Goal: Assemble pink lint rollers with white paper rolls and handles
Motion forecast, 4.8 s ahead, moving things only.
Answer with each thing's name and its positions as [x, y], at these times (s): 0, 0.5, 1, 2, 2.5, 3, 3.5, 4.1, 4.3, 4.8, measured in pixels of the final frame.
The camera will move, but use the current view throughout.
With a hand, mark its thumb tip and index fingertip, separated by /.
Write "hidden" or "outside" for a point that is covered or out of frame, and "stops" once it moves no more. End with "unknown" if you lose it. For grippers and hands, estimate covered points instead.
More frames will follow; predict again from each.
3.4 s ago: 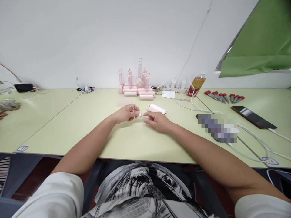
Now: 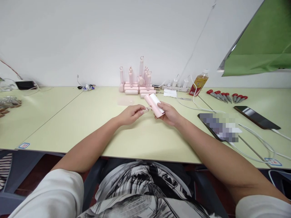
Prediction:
pink roller head with white roll: [155, 105] [154, 107] [152, 111] [153, 95] [140, 106] [144, 102] [137, 102] [130, 95] stops
clear pink roller handle: [145, 111] [145, 111] [144, 114] [153, 110] [151, 116] [152, 112] [135, 91] [128, 83] [131, 83] [131, 83]
translucent pink roller cover: [126, 102] [126, 102] [126, 102] [128, 102] [134, 99] [141, 100] [137, 104] [130, 97] stops
left hand: [144, 111]/[146, 112] [145, 113]/[145, 112] [145, 117]/[144, 115] [128, 102]/[127, 95] [131, 99]/[132, 100] [143, 112]/[142, 98] [134, 106]/[135, 99] [126, 97]/[125, 91] [128, 97]/[125, 89] [128, 103]/[120, 100]
right hand: [156, 103]/[154, 105] [154, 108]/[154, 105] [150, 113]/[151, 108] [150, 108]/[149, 110] [148, 114]/[146, 116] [150, 109]/[147, 111] [150, 109]/[145, 112] [146, 113]/[143, 116] [145, 114]/[144, 116] [158, 104]/[162, 99]

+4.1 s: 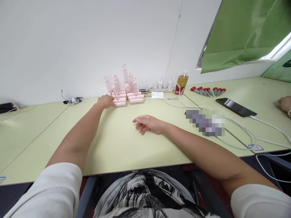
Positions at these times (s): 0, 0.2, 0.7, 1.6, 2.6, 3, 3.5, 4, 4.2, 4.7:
left hand: [116, 105]/[114, 99] [118, 104]/[114, 98] [118, 111]/[110, 109] [123, 107]/[118, 102] [123, 106]/[110, 103] [116, 101]/[113, 106] [115, 102]/[115, 108] [114, 103]/[115, 108] [112, 102]/[113, 108] [109, 101]/[106, 107]
right hand: [135, 120]/[134, 122] [135, 120]/[134, 122] [148, 108]/[151, 102] [138, 105]/[143, 96] [137, 104]/[146, 95] [139, 102]/[145, 98] [141, 101]/[143, 102] [141, 100]/[143, 103] [141, 101]/[142, 104] [140, 103]/[144, 106]

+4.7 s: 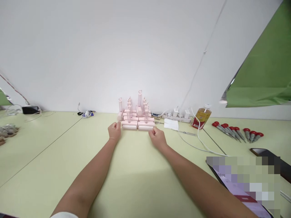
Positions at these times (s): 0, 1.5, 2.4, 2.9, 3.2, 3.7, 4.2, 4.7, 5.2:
translucent pink roller cover: [140, 113] [138, 134] [135, 145] [127, 136] [121, 143] stops
white paper roll: hidden hidden [137, 140] [145, 143] [141, 139] [144, 148] [145, 148] [146, 149] [144, 144]
pink roller frame: [140, 110] [142, 130] [142, 142] [151, 146] [146, 144] [142, 163] [143, 164] [144, 168] [140, 173]
clear pink roller handle: [140, 100] hidden [156, 143] [162, 144] [160, 148] [148, 184] [146, 185] [144, 196] [137, 204]
pink heart-loop handle cap: [140, 92] hidden [170, 146] [175, 140] [175, 147] [154, 198] [150, 196] [151, 201] [138, 198]
left hand: [118, 122]/[115, 129] [153, 107]/[145, 116] [137, 134]/[142, 137] [124, 136]/[127, 128] [137, 135]/[137, 131] [145, 155]/[145, 150] [146, 153]/[144, 149] [150, 154]/[145, 154] [146, 150]/[147, 140]
right hand: [150, 130]/[155, 135] [141, 136]/[147, 121] [157, 144]/[157, 140] [158, 140]/[160, 138] [155, 143]/[157, 138] [147, 149]/[153, 146] stops

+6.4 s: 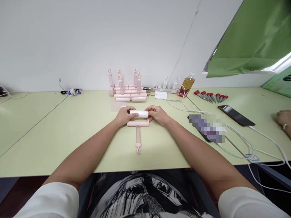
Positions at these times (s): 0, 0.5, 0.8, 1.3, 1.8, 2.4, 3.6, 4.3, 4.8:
translucent pink roller cover: [118, 107] [118, 107] [118, 107] [120, 105] [133, 106] [147, 105] [138, 109] [139, 107] [140, 112]
white paper roll: [139, 114] [140, 113] [140, 115] [146, 104] [157, 106] [158, 106] [160, 103] [156, 104] [152, 104]
round pink end cap: [149, 114] [150, 114] [150, 115] [150, 114] [150, 114] [150, 114] [146, 114] [143, 116] [143, 116]
left hand: [139, 114]/[135, 111] [137, 113]/[134, 110] [137, 113]/[134, 110] [125, 103]/[126, 104] [126, 107]/[126, 103] [139, 105]/[136, 103] [127, 112]/[128, 111] [134, 108]/[136, 104] [132, 111]/[138, 108]
right hand: [146, 114]/[145, 111] [151, 113]/[148, 110] [148, 112]/[148, 110] [151, 105]/[154, 101] [161, 102]/[158, 99] [161, 102]/[156, 100] [148, 115]/[142, 113] [155, 109]/[157, 106] [152, 111]/[153, 105]

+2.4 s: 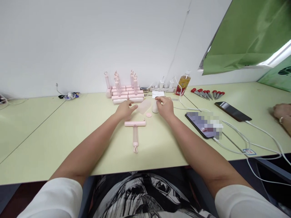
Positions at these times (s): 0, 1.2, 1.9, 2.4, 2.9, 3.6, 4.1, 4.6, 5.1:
translucent pink roller cover: [144, 106] [135, 110] [136, 108] [138, 113] [139, 110] [137, 107] stops
white paper roll: [156, 106] [157, 103] [154, 104] [150, 104] stops
clear pink roller handle: [135, 135] [135, 135] [135, 135] [135, 135] [135, 135] [136, 133] [136, 134] [136, 134] [142, 126]
round pink end cap: [148, 114] [144, 115] [140, 117] [140, 117] [140, 117] hidden hidden hidden hidden
pink heart-loop handle cap: [135, 147] [135, 147] [135, 147] [135, 147] [135, 147] [137, 145] [137, 146] [137, 146] [154, 131]
left hand: [137, 106]/[134, 104] [126, 113]/[126, 112] [133, 109]/[135, 105] [130, 112]/[136, 109] [133, 115]/[135, 115] [139, 120]/[135, 124] [131, 111]/[134, 107] [134, 115]/[135, 115] [137, 119]/[130, 122]
right hand: [159, 102]/[154, 100] [146, 115]/[141, 113] [153, 109]/[155, 106] [150, 111]/[151, 106] [147, 110]/[148, 112] [140, 119]/[140, 122] [139, 119]/[142, 123] [140, 116]/[137, 114] [138, 121]/[145, 123]

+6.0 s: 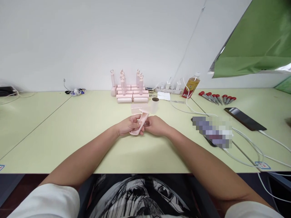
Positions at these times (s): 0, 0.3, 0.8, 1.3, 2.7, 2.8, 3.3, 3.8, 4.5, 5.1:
pink roller frame: [140, 124] [130, 112] [134, 108] [141, 115] [143, 113] stops
clear pink roller handle: [146, 124] [147, 119] [138, 123] [136, 133] [140, 124] [140, 124] [136, 119] [140, 122] [135, 116] [133, 108]
pink heart-loop handle cap: hidden hidden hidden hidden hidden hidden [145, 121] [145, 122] [158, 114] [155, 112]
left hand: [145, 123]/[146, 122] [135, 110]/[133, 111] [134, 110]/[133, 113] [137, 113]/[137, 114] [139, 107]/[141, 109] [143, 117]/[143, 117] [131, 116]/[129, 119] [143, 124]/[142, 124] [138, 120]/[140, 116] [135, 107]/[132, 110]
right hand: [144, 128]/[144, 130] [145, 122]/[150, 124] [138, 127]/[134, 118] [135, 137]/[130, 127] [140, 127]/[136, 124] [142, 125]/[138, 124] [139, 122]/[147, 126] [142, 115]/[147, 127] [157, 114]/[163, 118] [156, 107]/[159, 108]

